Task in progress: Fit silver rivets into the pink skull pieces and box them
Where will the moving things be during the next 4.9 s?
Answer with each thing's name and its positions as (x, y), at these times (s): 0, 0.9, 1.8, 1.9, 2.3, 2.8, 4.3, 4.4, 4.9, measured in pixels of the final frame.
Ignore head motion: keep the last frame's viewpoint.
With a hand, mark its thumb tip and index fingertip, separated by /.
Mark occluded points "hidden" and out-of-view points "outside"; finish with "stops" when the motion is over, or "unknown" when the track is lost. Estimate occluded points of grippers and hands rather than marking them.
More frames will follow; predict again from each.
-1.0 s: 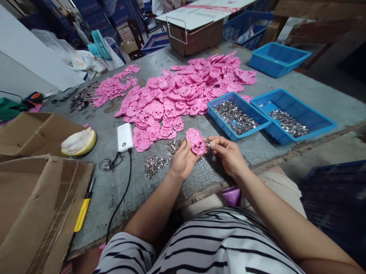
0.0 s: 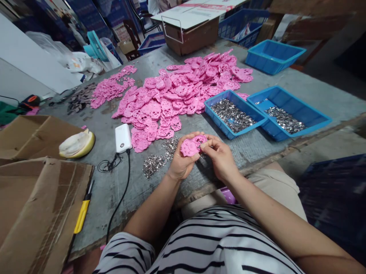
pink plastic skull piece: (193, 145) (194, 146) (192, 146) (192, 146) (191, 146) (190, 146) (182, 142) (181, 143) (188, 148)
left hand: (202, 156)/(193, 138) (205, 155)/(195, 138) (197, 151)/(191, 136) (196, 151)/(191, 136) (197, 150)/(187, 137) (191, 148)/(190, 137) (181, 141)/(184, 130) (181, 140)/(185, 132) (190, 143)/(194, 141)
right hand: (199, 144)/(202, 149) (201, 144)/(203, 148) (208, 141)/(209, 141) (211, 139)/(213, 138) (224, 136)/(224, 135) (226, 135)/(221, 132) (205, 153)/(204, 155) (206, 153)/(204, 153) (220, 131)/(222, 132)

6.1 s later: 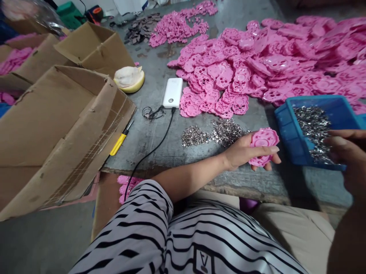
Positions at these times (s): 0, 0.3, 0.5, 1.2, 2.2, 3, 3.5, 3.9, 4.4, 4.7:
pink plastic skull piece: (263, 147) (264, 144) (257, 142) (263, 147) (260, 147) (264, 147) (263, 147) (260, 135) (261, 130) (260, 130)
left hand: (284, 149)/(273, 149) (280, 145)/(273, 143) (266, 134)/(273, 131) (261, 134)/(274, 130) (258, 134)/(271, 131) (271, 134)/(275, 134) (277, 136)/(272, 135) (268, 127)/(264, 119) (265, 128)/(259, 108) (265, 129)/(261, 109)
right hand: (318, 135)/(327, 139) (285, 151)/(292, 151) (297, 151)/(294, 154) (277, 149)/(276, 157) (265, 150)/(271, 154) (312, 138)/(304, 140) (336, 130)/(330, 133) (312, 147)/(300, 151) (279, 137)/(279, 142) (273, 137)/(275, 140)

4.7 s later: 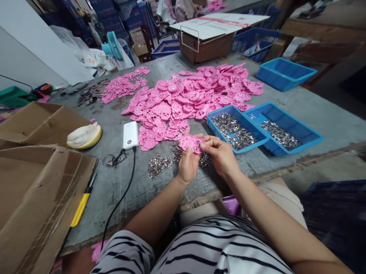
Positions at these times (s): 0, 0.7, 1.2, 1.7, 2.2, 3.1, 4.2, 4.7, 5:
pink plastic skull piece: (192, 144) (191, 144) (197, 145) (203, 152) (202, 152) (198, 152) (193, 149) (196, 152) (199, 152)
left hand: (191, 143)/(188, 129) (191, 142)/(187, 129) (201, 147)/(197, 133) (214, 156)/(206, 141) (213, 155)/(205, 140) (211, 151)/(201, 143) (208, 152)/(199, 139) (198, 147)/(205, 150) (198, 143)/(207, 151)
right hand: (200, 146)/(203, 147) (198, 145)/(202, 146) (265, 118)/(266, 116) (261, 130)/(258, 132) unknown

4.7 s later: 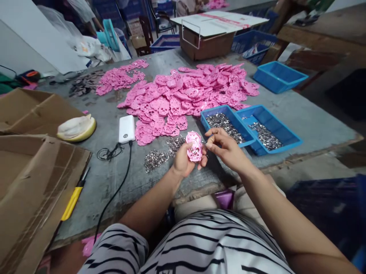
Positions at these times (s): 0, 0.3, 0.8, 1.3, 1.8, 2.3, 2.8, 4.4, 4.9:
left hand: (196, 143)/(203, 145) (196, 138)/(204, 147) (185, 135)/(207, 141) (187, 136)/(205, 146) (198, 140)/(204, 143) (206, 151)/(203, 141) (208, 150)/(201, 140) unknown
right hand: (205, 142)/(209, 149) (205, 144)/(209, 151) (203, 149)/(206, 153) (201, 150)/(205, 155) (201, 150)/(203, 153) (219, 150)/(216, 156) (218, 168)/(215, 173) unknown

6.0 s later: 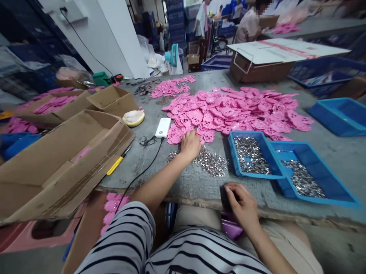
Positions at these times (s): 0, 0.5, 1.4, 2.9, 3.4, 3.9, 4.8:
pink plastic skull piece: hidden (192, 137) (229, 167) (219, 157) (218, 157) (221, 157) (222, 157)
left hand: (200, 142)/(200, 140) (193, 138)/(194, 140) (232, 173)/(228, 162) (232, 164)/(221, 156) (230, 164)/(220, 156) (221, 150)/(226, 153) (228, 168)/(224, 151)
right hand: (227, 187)/(225, 192) (228, 187)/(226, 192) (243, 164)/(235, 170) (229, 161)/(229, 165) (228, 161)/(228, 163) (230, 159)/(232, 166) (228, 159)/(228, 166)

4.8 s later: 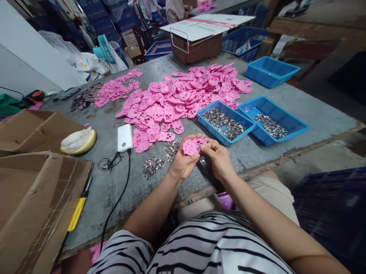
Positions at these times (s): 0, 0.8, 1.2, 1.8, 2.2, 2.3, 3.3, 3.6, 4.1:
left hand: (203, 154)/(194, 138) (203, 155)/(194, 138) (202, 152)/(194, 136) (198, 151)/(191, 137) (192, 148)/(192, 140) (193, 146)/(193, 141) (193, 147)/(192, 141) (194, 148)/(192, 141) (202, 147)/(188, 140)
right hand: (199, 145)/(203, 150) (200, 145)/(202, 150) (199, 146)/(202, 148) (218, 137)/(217, 135) (224, 133)/(225, 137) (225, 130)/(224, 131) (259, 114)/(253, 120) (253, 116)/(247, 118) (198, 150)/(198, 149)

